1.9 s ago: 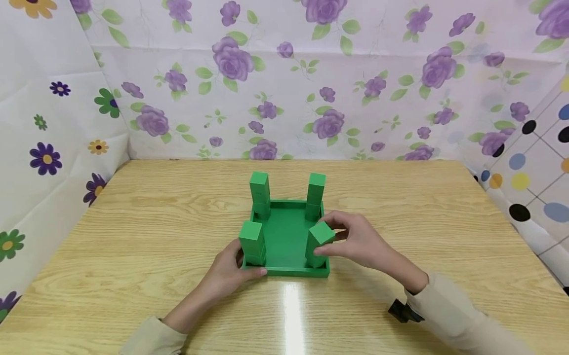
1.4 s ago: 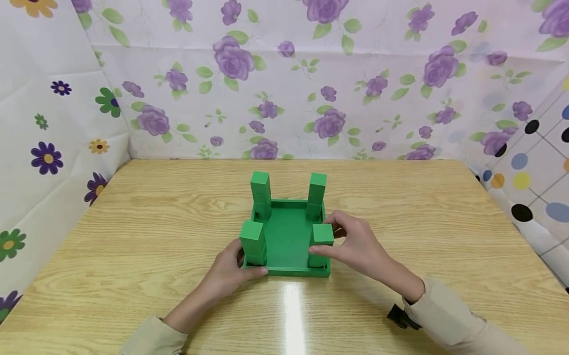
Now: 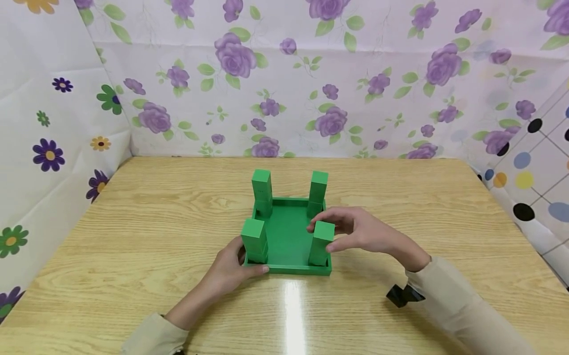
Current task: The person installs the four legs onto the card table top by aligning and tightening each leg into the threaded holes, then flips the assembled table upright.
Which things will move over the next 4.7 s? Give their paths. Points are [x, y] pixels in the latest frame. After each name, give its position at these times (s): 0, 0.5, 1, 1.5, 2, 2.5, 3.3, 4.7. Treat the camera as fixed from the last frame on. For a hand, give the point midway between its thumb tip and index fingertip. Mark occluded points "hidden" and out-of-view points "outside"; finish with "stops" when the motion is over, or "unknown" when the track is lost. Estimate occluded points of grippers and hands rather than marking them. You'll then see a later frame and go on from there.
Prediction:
green toy table: [288, 235] [289, 235] [289, 235] [288, 234] [289, 235] [288, 235] [289, 234] [294, 198]
green table leg: [321, 243] [320, 243] [321, 243] [321, 243] [321, 242] [321, 242] [322, 243] [332, 169]
right hand: [314, 235] [312, 235] [313, 236] [313, 235] [314, 235] [313, 234] [322, 245] [328, 198]

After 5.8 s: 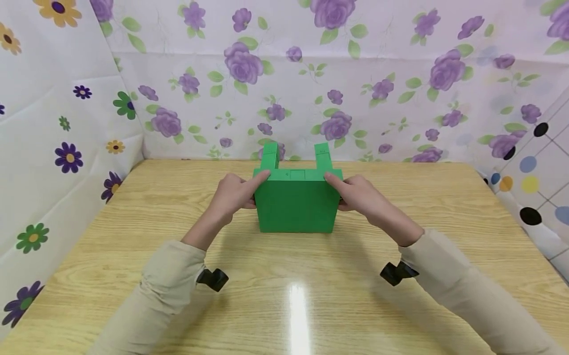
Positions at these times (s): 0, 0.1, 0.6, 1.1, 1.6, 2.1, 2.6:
green toy table: [297, 202] [297, 202] [297, 202] [297, 202] [295, 202] [296, 183] [299, 181]
left hand: [261, 185] [261, 187] [260, 177] [259, 198] [259, 194] [254, 171] [257, 170]
right hand: [333, 185] [332, 187] [326, 190] [329, 196] [327, 196] [334, 172] [335, 165]

